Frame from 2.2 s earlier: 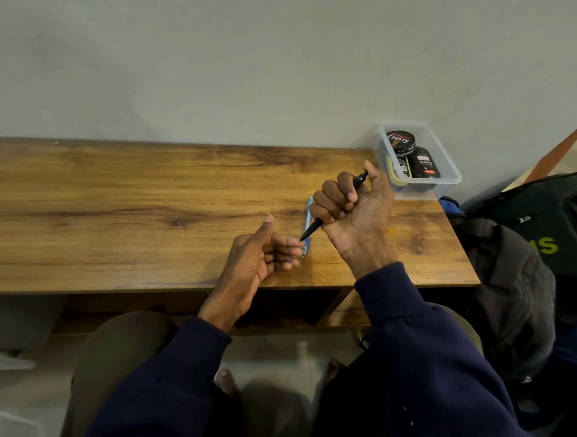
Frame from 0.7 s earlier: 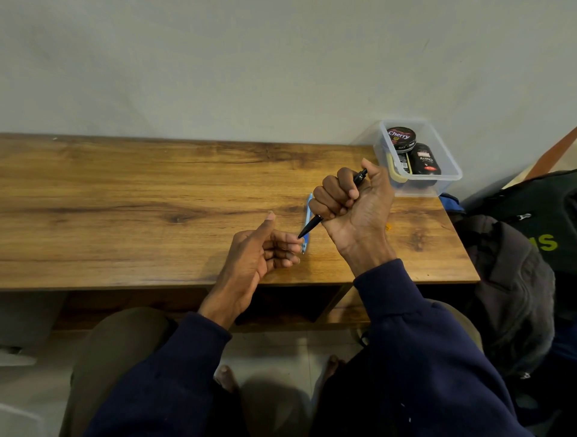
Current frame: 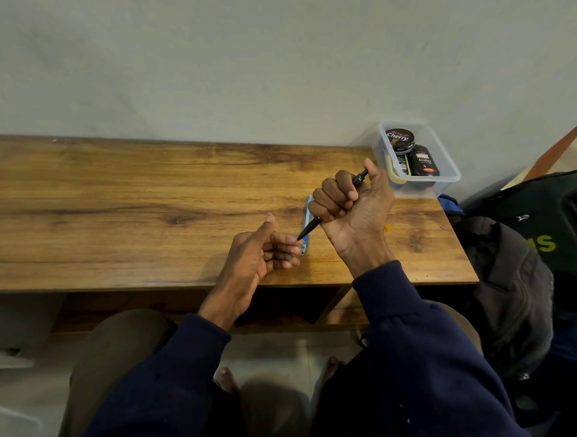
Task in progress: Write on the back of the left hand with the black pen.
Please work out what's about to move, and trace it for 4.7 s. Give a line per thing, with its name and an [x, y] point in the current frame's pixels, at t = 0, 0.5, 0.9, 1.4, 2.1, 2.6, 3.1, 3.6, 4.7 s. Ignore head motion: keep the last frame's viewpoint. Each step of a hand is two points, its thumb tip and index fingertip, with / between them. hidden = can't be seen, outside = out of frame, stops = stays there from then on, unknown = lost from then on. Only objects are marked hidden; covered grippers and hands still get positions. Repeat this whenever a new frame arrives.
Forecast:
left hand: [273, 217]/[297, 241] [288, 233]/[302, 238] [292, 248]/[301, 238] [293, 247]/[301, 240] [288, 235]/[301, 240] [282, 228]/[299, 240] stops
right hand: [358, 164]/[354, 199] [367, 166]/[358, 200] [372, 167]/[363, 199] [366, 168]/[358, 200] [368, 170]/[359, 200] [367, 170]/[358, 198] [372, 165]/[348, 191] [371, 163]/[345, 186] [371, 172]/[359, 197]

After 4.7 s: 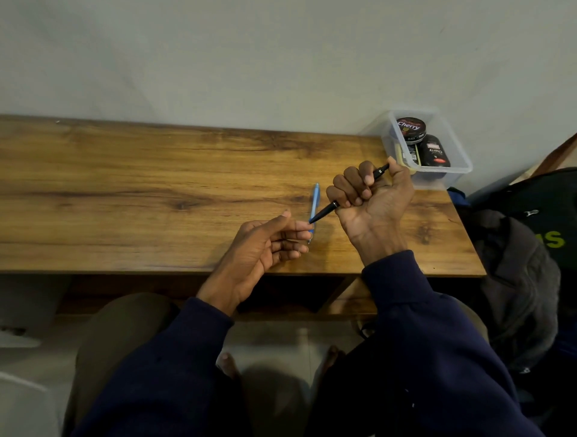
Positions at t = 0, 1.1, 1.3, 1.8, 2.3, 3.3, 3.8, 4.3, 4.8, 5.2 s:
black pen: [350, 193] [349, 194] [350, 194] [348, 191] [345, 188] [348, 194] [347, 195] [347, 194] [345, 194] [322, 200]
right hand: [382, 160]/[369, 185] [381, 162]/[370, 185] [384, 161]/[369, 184] [383, 154]/[361, 180] [375, 150]/[354, 179] [381, 162]/[365, 183] [378, 164]/[366, 182] [381, 162]/[363, 181] [379, 162]/[359, 177] [349, 158]/[329, 170]

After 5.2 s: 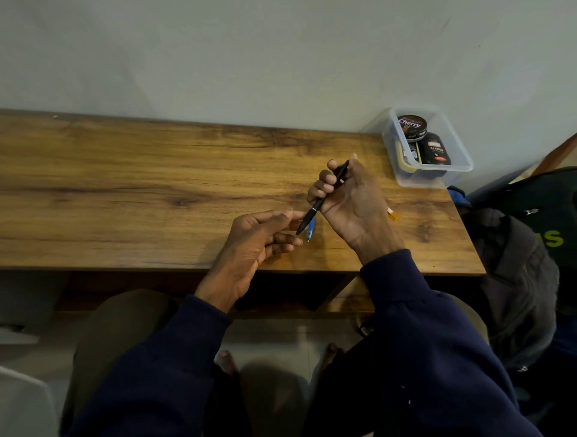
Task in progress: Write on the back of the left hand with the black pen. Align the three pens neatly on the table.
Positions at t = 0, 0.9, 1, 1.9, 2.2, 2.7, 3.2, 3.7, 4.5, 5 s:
black pen: [323, 197] [279, 204] [278, 206] [276, 205] [274, 205] stops
left hand: [292, 214]/[302, 216] [289, 212]/[280, 208] [288, 213]/[281, 210] [279, 213]/[274, 210] [278, 216]/[271, 210] [278, 213]/[272, 208] [275, 212]/[266, 207] [262, 222]/[255, 208] [267, 197]/[264, 191] [274, 205]/[272, 199]
right hand: [350, 155]/[330, 167] [309, 209]/[315, 201] [307, 213]/[313, 201] [299, 215]/[305, 198] [306, 211]/[310, 199] [303, 208]/[311, 198] [318, 203]/[317, 199] [327, 210]/[322, 207] [324, 201]/[319, 201] [320, 199]/[316, 198]

